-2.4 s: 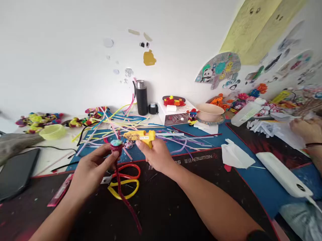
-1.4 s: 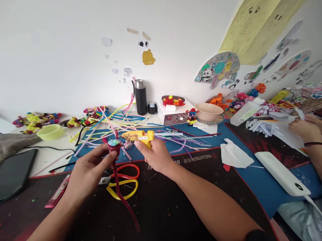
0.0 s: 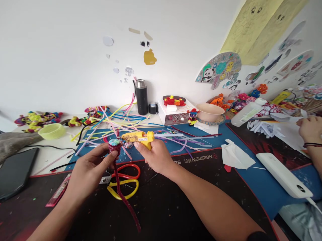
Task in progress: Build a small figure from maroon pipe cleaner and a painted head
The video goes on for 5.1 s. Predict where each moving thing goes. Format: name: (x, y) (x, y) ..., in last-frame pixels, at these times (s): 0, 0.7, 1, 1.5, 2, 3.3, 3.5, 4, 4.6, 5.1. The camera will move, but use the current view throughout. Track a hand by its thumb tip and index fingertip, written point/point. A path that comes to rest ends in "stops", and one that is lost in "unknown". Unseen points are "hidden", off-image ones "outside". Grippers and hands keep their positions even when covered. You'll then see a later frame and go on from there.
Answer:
yellow hot glue gun: (143, 138) (145, 136) (146, 135) (148, 134) (154, 148) (155, 152) (156, 151) (157, 148) stops
coiled maroon figure body with teal end: (115, 146) (116, 147) (118, 148) (100, 140) (99, 141) (105, 141) (103, 144) (101, 143) (105, 145) (109, 147)
long maroon pipe cleaner: (119, 189) (119, 189) (119, 189) (110, 180) (107, 183) (110, 184) (113, 188) (112, 185) (107, 193) (112, 193)
left hand: (119, 150)/(118, 147) (121, 150)/(119, 149) (125, 153)/(122, 150) (109, 143)/(107, 146) (104, 144)/(107, 147) (107, 146)/(114, 144) (102, 146)/(112, 143) (102, 145)/(109, 143) (105, 147)/(111, 146) (109, 149)/(114, 148)
right hand: (133, 143)/(146, 156) (134, 141)/(145, 154) (136, 139)/(145, 153) (139, 133)/(140, 145) (152, 139)/(147, 152) (157, 146)/(162, 158) (140, 147)/(141, 155) (111, 137)/(117, 146) (115, 143)/(118, 144) (117, 145)/(122, 145)

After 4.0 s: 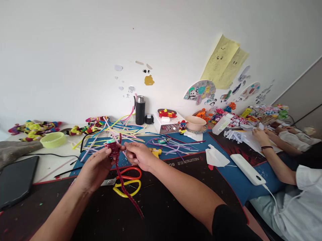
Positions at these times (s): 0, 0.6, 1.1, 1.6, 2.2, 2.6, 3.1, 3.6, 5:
coiled maroon figure body with teal end: (113, 147) (115, 149) (118, 150) (119, 151) (111, 144) (115, 144) (113, 145) (113, 146) (112, 149)
long maroon pipe cleaner: (122, 181) (118, 187) (122, 188) (125, 188) (124, 190) (126, 190) (130, 189) (127, 189) (134, 189)
left hand: (114, 148)/(118, 148) (115, 150)/(119, 150) (119, 152)/(121, 152) (120, 152)/(121, 152) (116, 145)/(115, 146) (120, 147)/(117, 150) (114, 146)/(115, 147) (114, 146)/(113, 146) (114, 152)/(111, 143)
right hand: (121, 141)/(123, 150) (125, 146)/(125, 148) (126, 148)/(128, 149) (128, 146)/(129, 148) (129, 145)/(130, 151) (128, 148)/(128, 153) (123, 155)/(125, 158) (127, 150)/(124, 157) (126, 148)/(125, 155)

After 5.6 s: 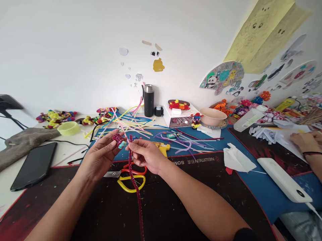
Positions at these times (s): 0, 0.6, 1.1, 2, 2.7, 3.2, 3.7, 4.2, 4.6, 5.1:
long maroon pipe cleaner: (137, 189) (136, 189) (136, 189) (132, 193) (158, 177) (161, 179) (162, 180) (162, 182) stops
left hand: (119, 140)/(117, 131) (119, 140)/(118, 132) (120, 142)/(117, 135) (120, 142)/(123, 135) (119, 147)/(122, 135) (120, 147)/(123, 132) (118, 143)/(123, 132) (117, 141)/(124, 133) (122, 148)/(125, 133) (123, 148)/(125, 133)
right hand: (126, 144)/(127, 150) (128, 142)/(129, 148) (127, 142)/(129, 149) (123, 148)/(126, 156) (124, 148)/(125, 159) (124, 147)/(127, 157) stops

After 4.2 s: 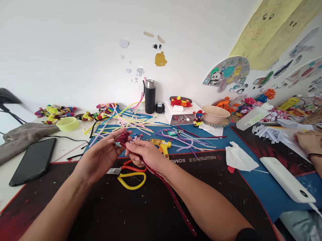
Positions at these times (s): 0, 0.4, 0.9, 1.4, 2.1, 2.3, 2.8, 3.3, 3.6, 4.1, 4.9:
left hand: (117, 137)/(125, 129) (122, 145)/(125, 130) (123, 145)/(125, 130) (124, 146)/(126, 130) (122, 141)/(127, 132) (122, 141)/(127, 132) (122, 141)/(125, 132) (122, 141)/(127, 132) (123, 140)/(128, 132) (123, 140)/(127, 129) (120, 145)/(126, 129)
right hand: (123, 144)/(127, 155) (124, 143)/(128, 153) (124, 144)/(128, 154) (123, 142)/(129, 153) (122, 143)/(128, 154) (122, 144)/(127, 154) (119, 144)/(125, 156) (120, 145)/(126, 157) (121, 145)/(127, 156) (121, 145)/(125, 156) (117, 149)/(121, 160)

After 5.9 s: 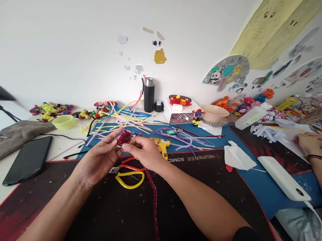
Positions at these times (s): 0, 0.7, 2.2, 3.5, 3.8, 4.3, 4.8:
long maroon pipe cleaner: (152, 185) (154, 187) (154, 184) (153, 183) (153, 184) (156, 185) (160, 187)
left hand: (120, 139)/(123, 128) (120, 140)/(120, 129) (121, 142)/(118, 130) (121, 141)/(121, 132) (122, 141)/(121, 132) (122, 145)/(122, 133) (121, 146)/(126, 134)
right hand: (117, 145)/(127, 152) (117, 146)/(128, 153) (119, 144)/(129, 150) (119, 144)/(125, 141) (118, 145)/(125, 141) (117, 151)/(122, 140) (120, 154)/(122, 145)

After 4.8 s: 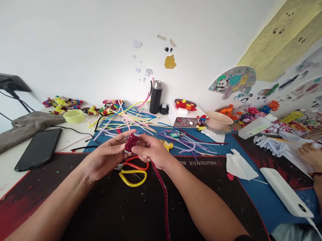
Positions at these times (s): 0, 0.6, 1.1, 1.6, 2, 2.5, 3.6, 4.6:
coiled maroon figure body with teal end: (132, 143) (133, 143) (133, 143) (134, 141) (134, 141) (135, 141) (136, 137) (137, 135)
long maroon pipe cleaner: (164, 187) (167, 186) (167, 186) (167, 185) (167, 185) (167, 185) (171, 183) (167, 184)
left hand: (129, 144)/(134, 132) (130, 146)/(135, 134) (129, 146)/(136, 134) (128, 145)/(137, 133) (129, 145)/(136, 134) (129, 145)/(136, 133) (123, 132)/(123, 137) (140, 145)/(133, 136)
right hand: (128, 150)/(129, 142) (132, 149)/(132, 147) (133, 148)/(134, 147) (133, 147)/(132, 145) (134, 146)/(134, 144) (135, 146)/(133, 144) (137, 140)/(141, 144) (135, 138)/(137, 140)

